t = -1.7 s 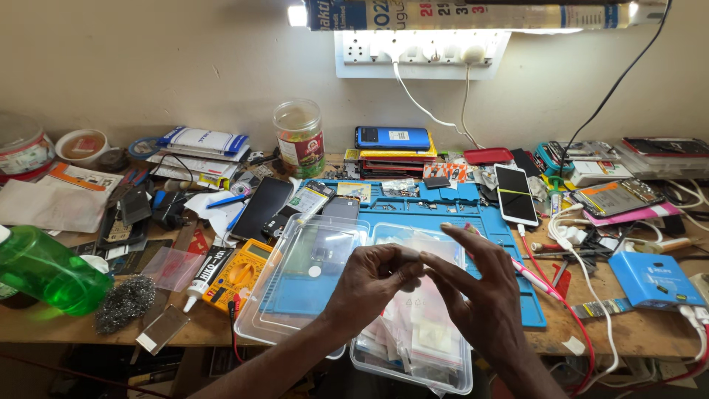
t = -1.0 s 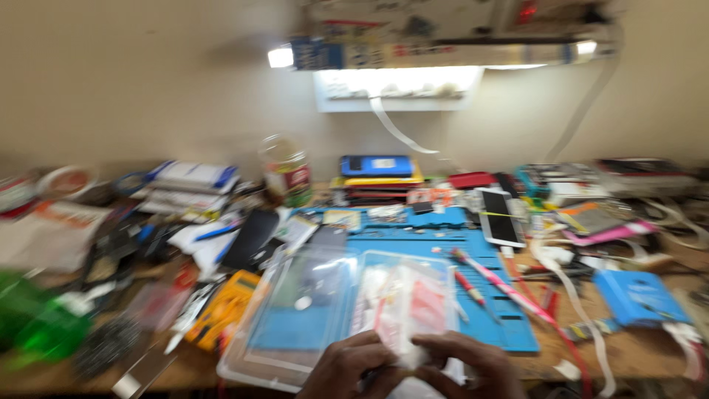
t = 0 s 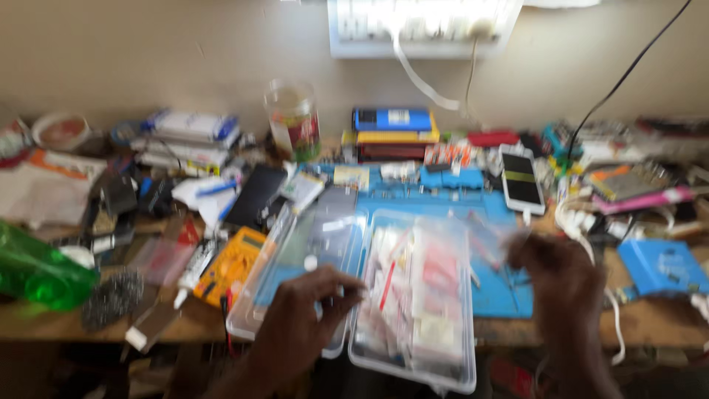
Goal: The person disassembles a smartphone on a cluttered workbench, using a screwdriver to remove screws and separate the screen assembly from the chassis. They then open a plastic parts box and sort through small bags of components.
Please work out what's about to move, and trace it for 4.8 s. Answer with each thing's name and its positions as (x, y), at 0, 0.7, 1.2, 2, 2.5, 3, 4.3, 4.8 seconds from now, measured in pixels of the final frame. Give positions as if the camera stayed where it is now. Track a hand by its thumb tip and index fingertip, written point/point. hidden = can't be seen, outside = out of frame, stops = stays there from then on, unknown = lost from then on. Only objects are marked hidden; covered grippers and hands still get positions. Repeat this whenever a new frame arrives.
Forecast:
small clear zip bag: (487, 238) (425, 198) stops
bunch of small component bags: hidden (430, 314) (405, 283) (357, 242) (378, 249) (337, 247) (391, 242) (364, 246)
left hand: (360, 300)/(358, 289) (391, 311)/(391, 282) (407, 276)/(405, 267) (344, 250)/(347, 248) (373, 241)/(384, 237) (336, 248)/(350, 231) (387, 231)/(387, 231) (346, 243)/(358, 228)
right hand: (520, 250)/(513, 249) (436, 309)/(418, 254) (449, 260)/(444, 248) (469, 232)/(453, 220) (444, 263)/(434, 245) (432, 298)/(431, 275) (450, 257)/(449, 226) (473, 258)/(456, 255)

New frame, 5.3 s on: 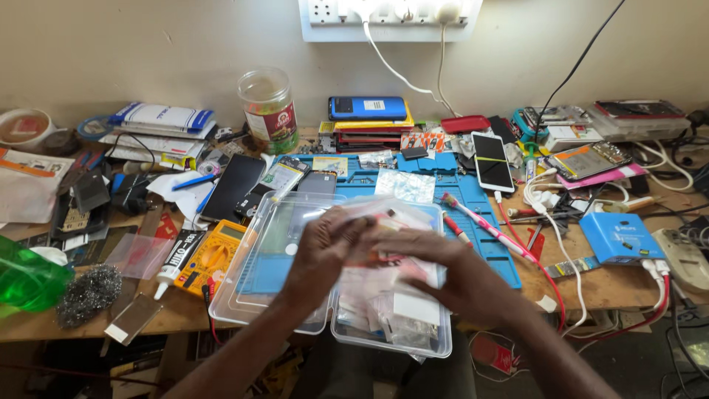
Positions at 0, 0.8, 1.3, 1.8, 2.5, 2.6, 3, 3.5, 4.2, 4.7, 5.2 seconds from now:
clear plastic parts box with hinged lid: (336, 272) (336, 272) (336, 272) (336, 272) (336, 272) (336, 272) (336, 272) (336, 272) (363, 280) (400, 366) (389, 383)
bunch of small component bags: (371, 233) (380, 238) (352, 238) (346, 223) (351, 233) (344, 237) (309, 254) (354, 254) (277, 357) (290, 369) (280, 386)
left hand: (362, 224)/(375, 224) (349, 227)/(372, 234) (340, 224)/(350, 231) (332, 208)/(344, 210) (308, 226)/(301, 233) unknown
right hand: (402, 281)/(387, 245) (413, 271)/(397, 258) (408, 276)/(407, 233) (375, 382)/(360, 337) outside outside outside/(321, 394) (404, 233)/(367, 207) (477, 242)/(476, 232) outside outside/(395, 398)

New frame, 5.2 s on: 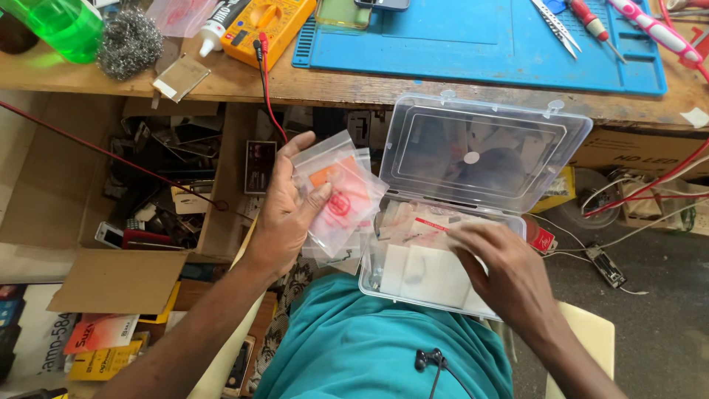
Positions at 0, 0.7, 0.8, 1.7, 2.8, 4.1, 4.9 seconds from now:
bunch of small component bags: (338, 197) (333, 200) (333, 200) (395, 198) (357, 213) (425, 256) (427, 258)
left hand: (331, 189)/(313, 138) (330, 193)/(308, 133) (328, 195)/(308, 135) (379, 208)/(391, 189) (339, 197)/(353, 189) (417, 237)/(417, 224) (419, 239)/(421, 229)
right hand: (456, 254)/(454, 233) (423, 245)/(428, 233) (430, 239)/(435, 231) (428, 241)/(415, 219) (490, 196)/(486, 197) (469, 224)/(460, 220) (465, 232)/(457, 228)

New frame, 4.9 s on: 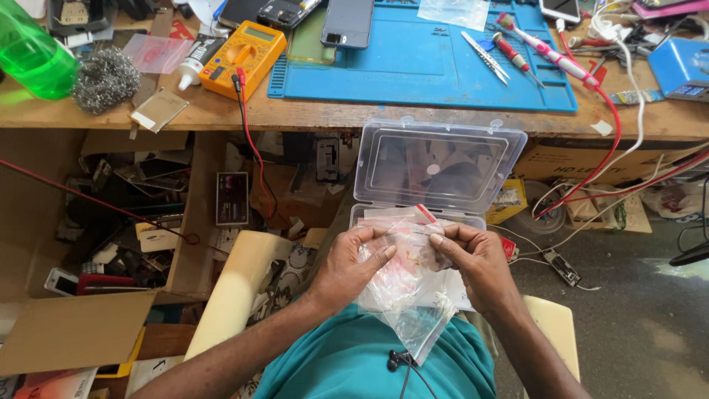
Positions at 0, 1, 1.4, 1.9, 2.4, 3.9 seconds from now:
bunch of small component bags: (404, 269) (368, 241) (322, 233) (349, 249) (358, 257) (360, 254)
left hand: (395, 251)/(396, 242) (362, 230)/(357, 196) (304, 223)/(308, 208) (340, 250)/(339, 222) (350, 259)/(350, 229) (354, 261)/(350, 221)
right hand: (436, 242)/(429, 239) (448, 233)/(445, 220) (428, 231)/(439, 213) (424, 229)/(424, 209) (389, 220)/(387, 225) (401, 217)/(398, 218)

